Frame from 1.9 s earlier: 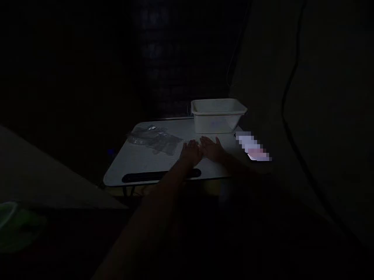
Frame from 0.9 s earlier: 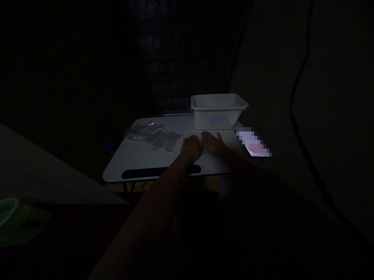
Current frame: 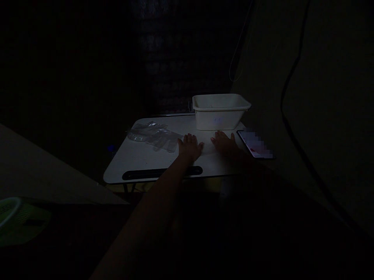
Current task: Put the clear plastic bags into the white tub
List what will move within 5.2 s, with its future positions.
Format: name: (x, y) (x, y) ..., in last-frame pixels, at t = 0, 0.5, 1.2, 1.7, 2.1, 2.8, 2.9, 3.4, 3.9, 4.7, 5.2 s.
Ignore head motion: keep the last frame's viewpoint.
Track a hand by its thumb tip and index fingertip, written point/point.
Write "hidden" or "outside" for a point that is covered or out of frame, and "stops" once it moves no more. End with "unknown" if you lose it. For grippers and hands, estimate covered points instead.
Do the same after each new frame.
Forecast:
clear plastic bag: (207, 148) (208, 148) (206, 149) (207, 149) (206, 148) (206, 148) (207, 148) (208, 149) (202, 135) (205, 153) (203, 156)
left hand: (202, 144)/(194, 137) (200, 144)/(194, 137) (202, 148)/(198, 140) (204, 149)/(195, 139) (203, 147)/(199, 138) (198, 151)/(195, 144) (196, 156)/(193, 152) (197, 158)/(194, 159) (185, 129)/(186, 127) (200, 142)/(200, 136) (201, 150)/(199, 141)
right hand: (212, 140)/(213, 135) (219, 134)/(226, 128) (199, 146)/(197, 140) (211, 144)/(209, 141) (202, 143)/(200, 138) (221, 145)/(217, 140) (221, 147)/(217, 142) (223, 150)/(222, 152) (219, 129)/(215, 128) (208, 138)/(205, 133) (201, 149)/(201, 142)

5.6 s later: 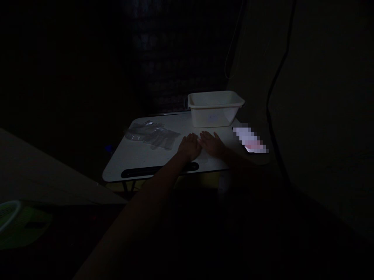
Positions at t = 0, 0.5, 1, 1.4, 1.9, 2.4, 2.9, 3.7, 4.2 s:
right hand: (199, 142)/(199, 136) (200, 144)/(201, 137) (197, 145)/(197, 140) (197, 144)/(196, 138) (196, 145)/(196, 139) (198, 143)/(197, 137) (203, 142)/(199, 138) (208, 139)/(205, 135) (203, 143)/(202, 137)

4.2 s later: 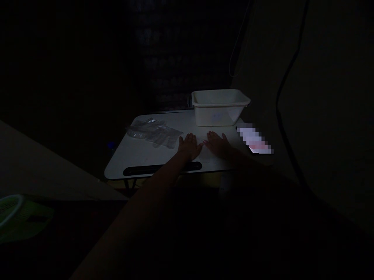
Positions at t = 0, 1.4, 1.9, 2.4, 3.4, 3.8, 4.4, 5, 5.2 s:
left hand: (202, 143)/(195, 136) (202, 148)/(199, 138) (198, 141)/(195, 135) (194, 141)/(193, 134) (203, 145)/(200, 137) (202, 144)/(199, 136) (204, 148)/(203, 137) (202, 147)/(200, 138) (203, 145)/(200, 137)
right hand: (206, 142)/(205, 136) (199, 145)/(198, 140) (208, 141)/(204, 136) (212, 140)/(207, 134) (203, 144)/(201, 137) (206, 139)/(202, 135) (198, 144)/(195, 138) (200, 147)/(198, 140) (200, 146)/(197, 141)

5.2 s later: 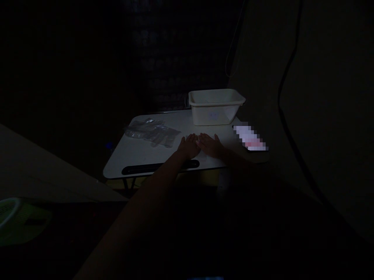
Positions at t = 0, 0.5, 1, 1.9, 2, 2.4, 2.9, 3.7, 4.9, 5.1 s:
clear plastic bag: (200, 151) (201, 147) (201, 147) (202, 144) (202, 146) (201, 150) (196, 137) (195, 139) (196, 141) (196, 142)
left hand: (200, 144)/(197, 136) (191, 137)/(189, 138) (191, 136)/(190, 137) (194, 142)/(196, 140) (194, 142)/(196, 140) (198, 145)/(198, 146) (189, 130)/(189, 131) (185, 134)/(187, 133) (182, 140)/(185, 138) (182, 138)/(184, 138)
right hand: (198, 145)/(195, 140) (210, 134)/(210, 134) (207, 136)/(206, 137) (205, 133)/(204, 125) (204, 133)/(202, 126) (201, 132)/(198, 125) (213, 122)/(206, 132) unknown

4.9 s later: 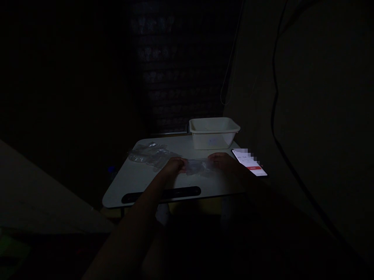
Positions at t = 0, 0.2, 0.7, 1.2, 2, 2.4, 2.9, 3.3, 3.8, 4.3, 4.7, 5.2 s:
left hand: (184, 165)/(187, 163) (184, 162)/(186, 162) (192, 167)/(191, 159) (191, 169)/(188, 161) (195, 171)/(192, 161) stops
right hand: (212, 161)/(210, 158) (214, 159)/(210, 156) (201, 159)/(197, 155) (191, 169)/(192, 160) (191, 169)/(190, 162) (200, 166)/(200, 160) (196, 165)/(195, 158) (192, 167)/(191, 161) (201, 165)/(201, 159) (208, 164)/(207, 159) (192, 164)/(191, 158) (192, 167)/(191, 161)

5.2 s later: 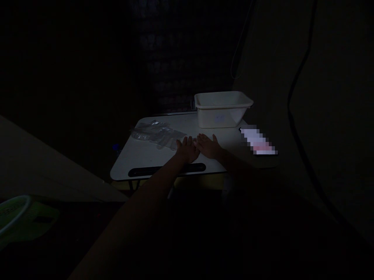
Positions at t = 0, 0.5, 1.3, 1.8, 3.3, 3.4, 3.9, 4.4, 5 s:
right hand: (195, 145)/(195, 140) (202, 143)/(202, 137) (212, 142)/(212, 137) (197, 141)/(196, 135) (210, 140)/(211, 133) (205, 140)/(205, 132) (200, 144)/(200, 138) (208, 143)/(208, 136) (203, 141)/(203, 135)

